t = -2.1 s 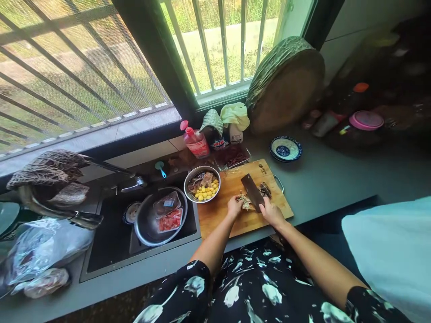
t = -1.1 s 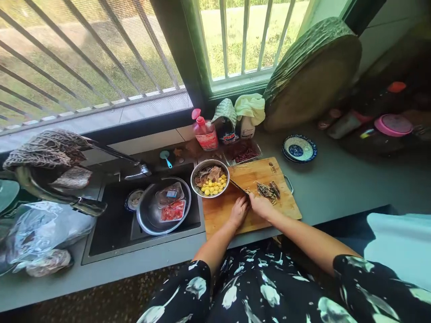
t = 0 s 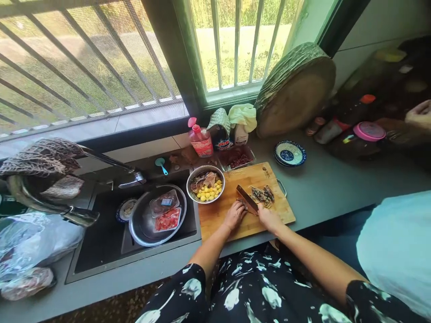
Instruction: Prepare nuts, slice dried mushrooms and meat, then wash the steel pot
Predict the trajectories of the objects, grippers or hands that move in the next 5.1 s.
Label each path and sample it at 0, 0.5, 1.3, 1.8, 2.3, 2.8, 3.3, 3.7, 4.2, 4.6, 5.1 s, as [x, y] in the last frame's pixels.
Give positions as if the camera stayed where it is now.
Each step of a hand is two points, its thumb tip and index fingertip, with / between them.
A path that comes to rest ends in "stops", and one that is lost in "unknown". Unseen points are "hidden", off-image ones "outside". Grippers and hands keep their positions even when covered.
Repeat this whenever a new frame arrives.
cleaver with a dark blade: [248, 200] [248, 197] [251, 198] [256, 194] [245, 201] [254, 199] [254, 199] [254, 197] [252, 197] [243, 198] [239, 197]
brown soaked mushroom pieces: [245, 209] [249, 209] [249, 208] [263, 194] hidden hidden hidden hidden hidden hidden hidden
brown soaked mushroom pieces: hidden hidden hidden hidden hidden [208, 181] [203, 183] [203, 179] [245, 210] stops
left hand: [248, 211]/[249, 209] [248, 213]/[250, 209] [249, 211]/[250, 209] [244, 206]/[245, 205] [216, 180]/[216, 180] [209, 182]/[207, 183] [202, 181]/[202, 179] [199, 177]/[197, 175] [242, 205]/[244, 203] [247, 214]/[247, 207] [245, 214]/[246, 207]
right hand: [261, 212]/[262, 210] [257, 212]/[259, 210] [260, 210]/[263, 207] [264, 209]/[266, 206] [257, 213]/[259, 211] [262, 212]/[264, 210] [262, 211]/[264, 208] [262, 210]/[264, 208] [261, 212]/[262, 210] [255, 213]/[253, 206] [253, 210]/[251, 210]

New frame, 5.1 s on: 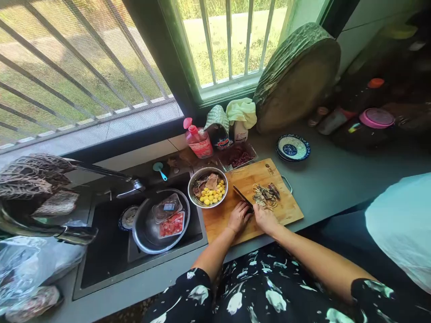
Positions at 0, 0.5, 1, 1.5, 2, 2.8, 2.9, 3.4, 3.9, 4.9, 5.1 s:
cleaver with a dark blade: [244, 197] [241, 197] [240, 193] [243, 197] [244, 197] [245, 197] [246, 195] [250, 197] [253, 198] [249, 207] [248, 207]
left hand: [251, 215]/[252, 208] [250, 214]/[251, 207] [248, 212]/[251, 208] [251, 215]/[249, 205] [251, 215]/[248, 205] [252, 215]/[250, 207] [252, 215]/[250, 207] [252, 216]/[252, 209] [252, 217]/[252, 210] [255, 192]/[255, 188] [255, 190]/[251, 192]
right hand: [259, 211]/[257, 210] [257, 210]/[254, 208] [251, 204]/[249, 201] [258, 208]/[255, 206] unknown

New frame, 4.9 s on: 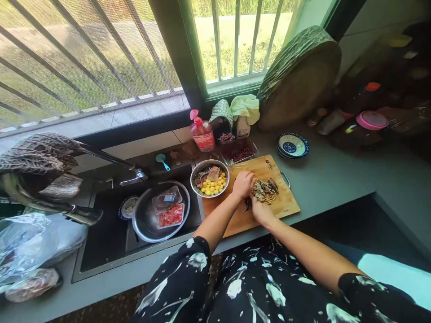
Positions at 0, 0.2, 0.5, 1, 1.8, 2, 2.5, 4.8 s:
cleaver with a dark blade: [249, 199] [247, 199] [250, 200] [244, 198] [241, 189] [248, 193] [246, 192] [254, 193]
left hand: [255, 184]/[255, 181] [255, 183]/[251, 185] [258, 183]/[253, 187] [246, 191]/[248, 187] [246, 209]/[247, 202] stops
right hand: [256, 205]/[254, 203] [256, 205]/[254, 204] [255, 207]/[255, 204] [255, 208]/[253, 206] [252, 206]/[252, 202] [256, 207]/[259, 202] [255, 206]/[255, 201] [265, 212]/[263, 201]

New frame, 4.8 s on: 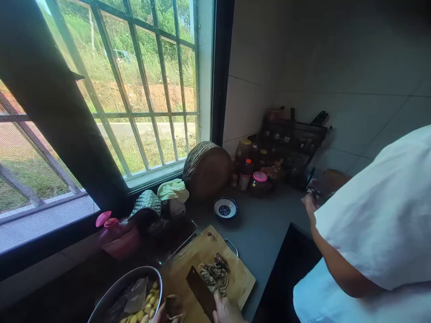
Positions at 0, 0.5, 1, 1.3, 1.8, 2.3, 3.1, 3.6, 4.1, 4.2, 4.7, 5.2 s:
cleaver with a dark blade: [201, 292] [197, 290] [201, 283] [194, 304] [188, 310] [182, 314] [182, 302] [179, 306] [179, 302] [177, 306] [183, 302] [184, 309]
right hand: [219, 317]/[215, 297] [224, 276]/[223, 269] [221, 296]/[220, 289] [213, 318]/[210, 305] outside/[201, 314] outside/[199, 320] outside/[196, 309] outside/[192, 309] outside/[191, 308] outside/[192, 309] outside/[197, 314] outside/[197, 318]

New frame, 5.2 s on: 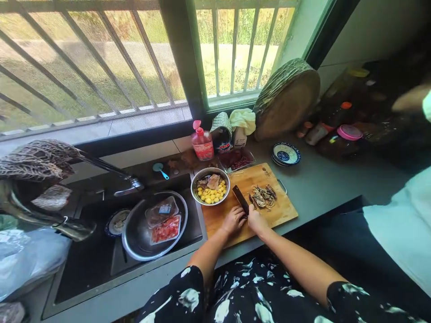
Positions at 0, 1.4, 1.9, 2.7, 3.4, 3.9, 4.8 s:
cleaver with a dark blade: [241, 200] [237, 197] [234, 193] [236, 197] [238, 194] [236, 196] [236, 197]
right hand: [251, 214]/[249, 209] [246, 213]/[244, 210] [240, 203]/[239, 199] [244, 209]/[245, 206] [244, 208]/[246, 205] [244, 208]/[244, 207] [243, 210]/[243, 206]

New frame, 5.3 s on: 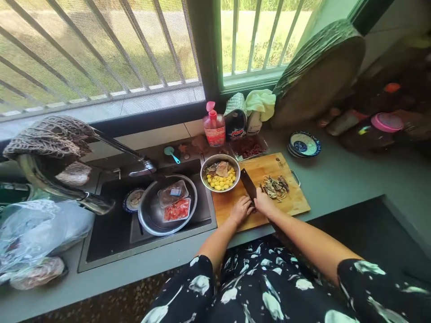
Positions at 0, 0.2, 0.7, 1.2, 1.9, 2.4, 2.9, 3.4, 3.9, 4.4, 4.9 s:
cleaver with a dark blade: [249, 186] [253, 194] [255, 197] [254, 195] [249, 194] [247, 194] [253, 195] [259, 198] [257, 204] [253, 193] [252, 192]
brown soaked mushroom pieces: [251, 205] [252, 207] [252, 204] [250, 205] [250, 205] [249, 207] [250, 199] [263, 195] [264, 196] [255, 208] [254, 207]
left hand: [254, 209]/[254, 204] [254, 209]/[254, 203] [255, 209]/[254, 204] [251, 208]/[252, 205] [252, 209]/[253, 206] [251, 209]/[252, 205] [251, 198]/[254, 194] [266, 190]/[259, 193] [266, 189]/[259, 192] [257, 212]/[256, 203] [257, 212]/[256, 202]
right hand: [256, 200]/[258, 195] [260, 210]/[262, 205] [264, 216]/[264, 210] [261, 212]/[263, 207] [259, 210]/[258, 207] [258, 211]/[256, 205] [261, 208]/[261, 204] [262, 209]/[260, 206] stops

